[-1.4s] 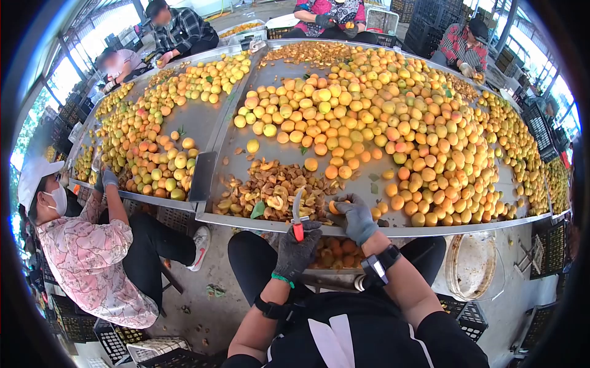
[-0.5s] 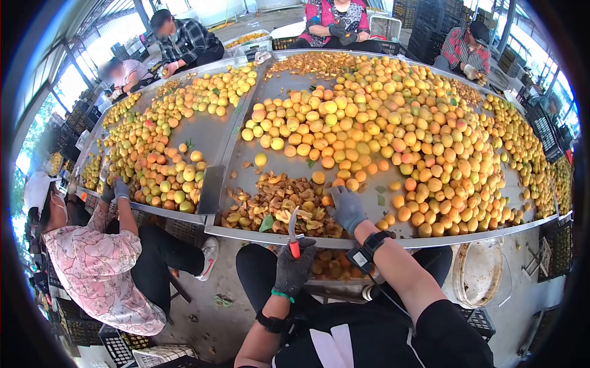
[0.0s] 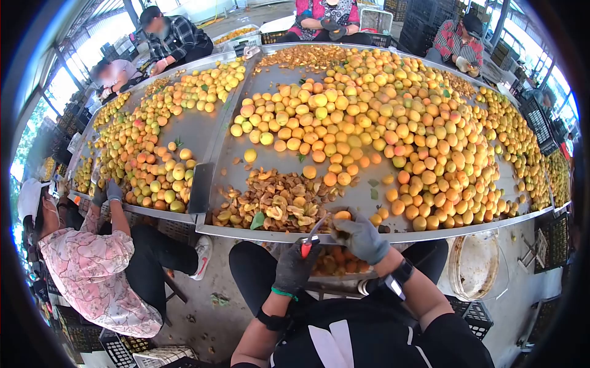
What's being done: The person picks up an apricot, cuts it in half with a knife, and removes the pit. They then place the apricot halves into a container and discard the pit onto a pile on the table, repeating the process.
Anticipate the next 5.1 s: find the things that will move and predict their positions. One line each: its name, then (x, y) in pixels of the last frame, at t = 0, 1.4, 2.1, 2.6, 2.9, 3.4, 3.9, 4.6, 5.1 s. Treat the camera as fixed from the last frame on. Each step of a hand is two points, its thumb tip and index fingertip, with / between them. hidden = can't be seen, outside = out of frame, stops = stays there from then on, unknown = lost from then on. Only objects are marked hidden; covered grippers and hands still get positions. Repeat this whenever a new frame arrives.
red-handled curved knife: (310, 240) (324, 266) (323, 267) (324, 267) (325, 268) (329, 267) (329, 266) (325, 267) (317, 266)
orange apricot: (342, 217) (345, 253) (343, 254) (346, 254) (347, 257) (351, 256) (346, 256) (353, 267) hidden
left hand: (318, 249)/(316, 242) (319, 272)/(320, 260) (319, 271)/(321, 260) (317, 270)/(318, 261) (314, 270)/(318, 262) (317, 272)/(319, 267) (315, 268)/(317, 265) (318, 274)/(318, 269) (322, 273)/(317, 271)
right hand: (338, 220)/(331, 211) (343, 261)/(342, 237) (344, 261)/(337, 243) (347, 260)/(338, 246) (349, 260)/(339, 247) (357, 263)/(344, 245) (354, 261)/(341, 248) (355, 266)/(346, 256) (378, 239)/(375, 227)

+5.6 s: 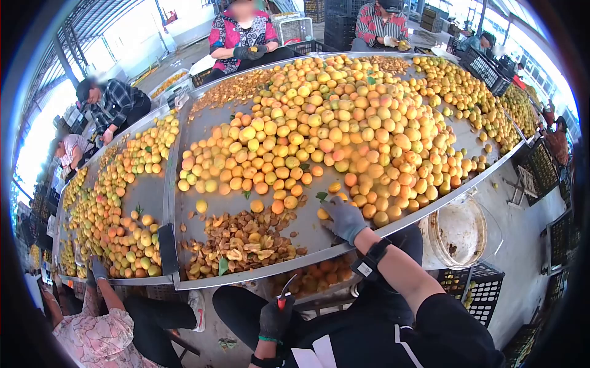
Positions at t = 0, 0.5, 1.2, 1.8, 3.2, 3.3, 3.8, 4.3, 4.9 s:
red-handled curved knife: (283, 294) (285, 293) (283, 292) (282, 292) (276, 288) (278, 289) (276, 290) (268, 288) (266, 290)
yellow-green apricot: hidden hidden hidden hidden hidden hidden (313, 189) (307, 213) (305, 237)
right hand: (327, 222)/(324, 205) (345, 176)/(344, 167) (313, 221)/(312, 217) (294, 196)/(289, 186) (309, 199)/(301, 185) (313, 201)/(305, 191) (319, 193)/(312, 179) (305, 224)/(306, 204) (293, 232)/(291, 232)

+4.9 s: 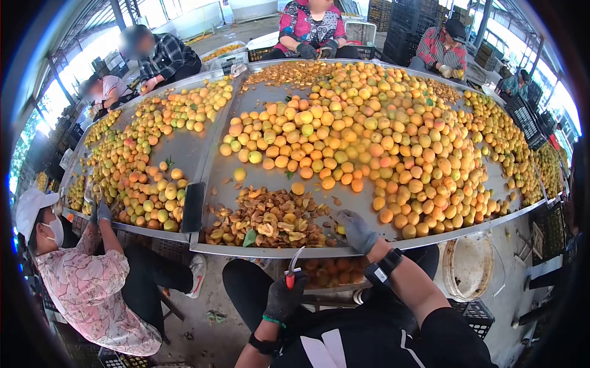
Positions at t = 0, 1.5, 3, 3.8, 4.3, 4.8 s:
red-handled curved knife: (290, 271) (325, 262) (326, 262) (325, 271) (320, 272) (324, 275)
yellow-green apricot: (341, 229) (339, 264) (336, 262) (356, 249) (363, 243) (358, 256)
left hand: (303, 281)/(302, 277) (328, 278)/(315, 260) (328, 273)/(321, 265) (331, 282)/(316, 252) (329, 283)/(321, 269) (333, 285)/(321, 280)
right hand: (332, 222)/(329, 222) (343, 254)/(331, 251) (334, 254)/(325, 261) (350, 261)/(345, 238) (367, 247)/(356, 230) (350, 273)/(348, 247)

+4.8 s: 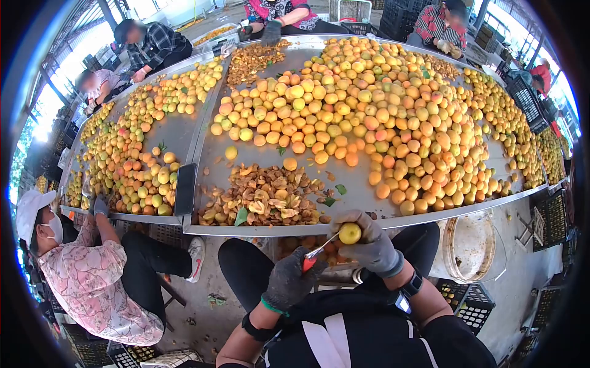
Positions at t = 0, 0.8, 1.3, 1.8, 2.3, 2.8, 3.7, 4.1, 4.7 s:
red-handled curved knife: (315, 253) (318, 260) (315, 245) (319, 236) (315, 233) (314, 238) (316, 232) (299, 224) (288, 223)
yellow-green apricot: (349, 233) (337, 245) (331, 230) (325, 225) (322, 224) (322, 226) (323, 219) (325, 201) (339, 255)
left hand: (325, 264)/(312, 259) (316, 264)/(313, 255) (318, 255)/(314, 247) (325, 249)/(318, 236) (317, 245)/(306, 234) (307, 249)/(303, 236) (321, 243)/(317, 236) (311, 241)/(308, 238) (310, 239)/(309, 239)
right hand: (341, 251)/(338, 223) (327, 265)/(329, 239) (319, 247)/(316, 227) (322, 232)/(317, 216) (330, 219)/(322, 211) (326, 225)/(314, 222) (325, 235)/(316, 217) (329, 203)/(324, 198) (339, 239)/(325, 245)

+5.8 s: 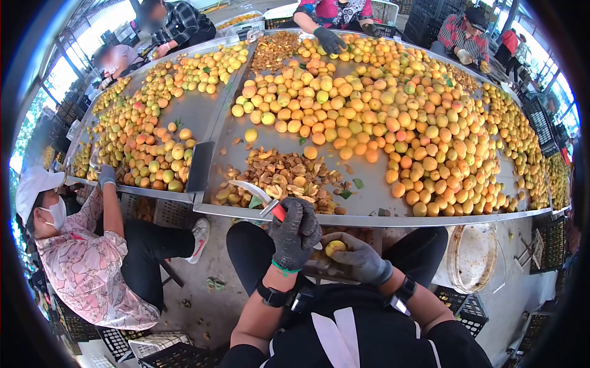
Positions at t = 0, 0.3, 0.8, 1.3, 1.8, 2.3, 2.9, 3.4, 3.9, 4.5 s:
red-handled curved knife: (269, 203) (272, 206) (280, 209) (252, 205) (264, 209) (268, 213) (262, 215) (262, 216) (279, 218) (293, 216)
left hand: (296, 205)/(304, 210) (302, 207)/(307, 211) (308, 210)/(314, 215) (276, 204)/(287, 205) (292, 206)/(296, 212) (297, 211)/(301, 218) (283, 209)/(301, 215) (285, 210)/(300, 218) (311, 211)/(312, 223) (321, 215)/(321, 224)
right hand: (335, 250)/(324, 238) (331, 257)/(320, 241) (324, 255)/(320, 242) (333, 240)/(332, 241) (330, 250)/(316, 240) (327, 257)/(319, 245) (327, 254)/(316, 243) (324, 256)/(316, 244) (322, 260)/(318, 243) (324, 263)/(321, 257)

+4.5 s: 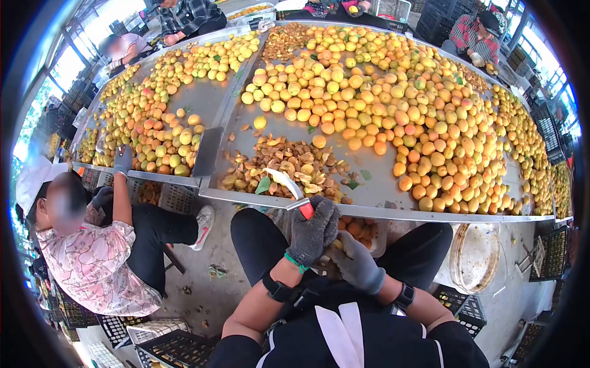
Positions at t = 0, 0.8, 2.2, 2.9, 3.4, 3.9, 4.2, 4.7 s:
red-handled curved knife: (301, 201) (242, 158) (326, 222) (336, 220) (348, 239) (340, 229) (336, 232) (334, 236)
yellow-green apricot: (337, 244) (331, 203) hidden hidden hidden hidden hidden hidden
orange apricot: hidden hidden (378, 151) (371, 211) (374, 215) (372, 217) (370, 219) (368, 222)
left hand: (328, 201)/(328, 211) (265, 143)/(276, 152) (331, 236)/(324, 231) (340, 237)/(341, 231) (346, 248)/(345, 239) (346, 240)/(340, 226) (340, 243)/(335, 227) (325, 240)/(326, 226)
right hand: (329, 251)/(326, 245) (329, 191)/(323, 192) (371, 159)/(380, 146) (364, 215)/(362, 201) (365, 227)/(364, 211) (364, 232)/(364, 206) (366, 234)/(366, 208) (365, 233)/(361, 213)

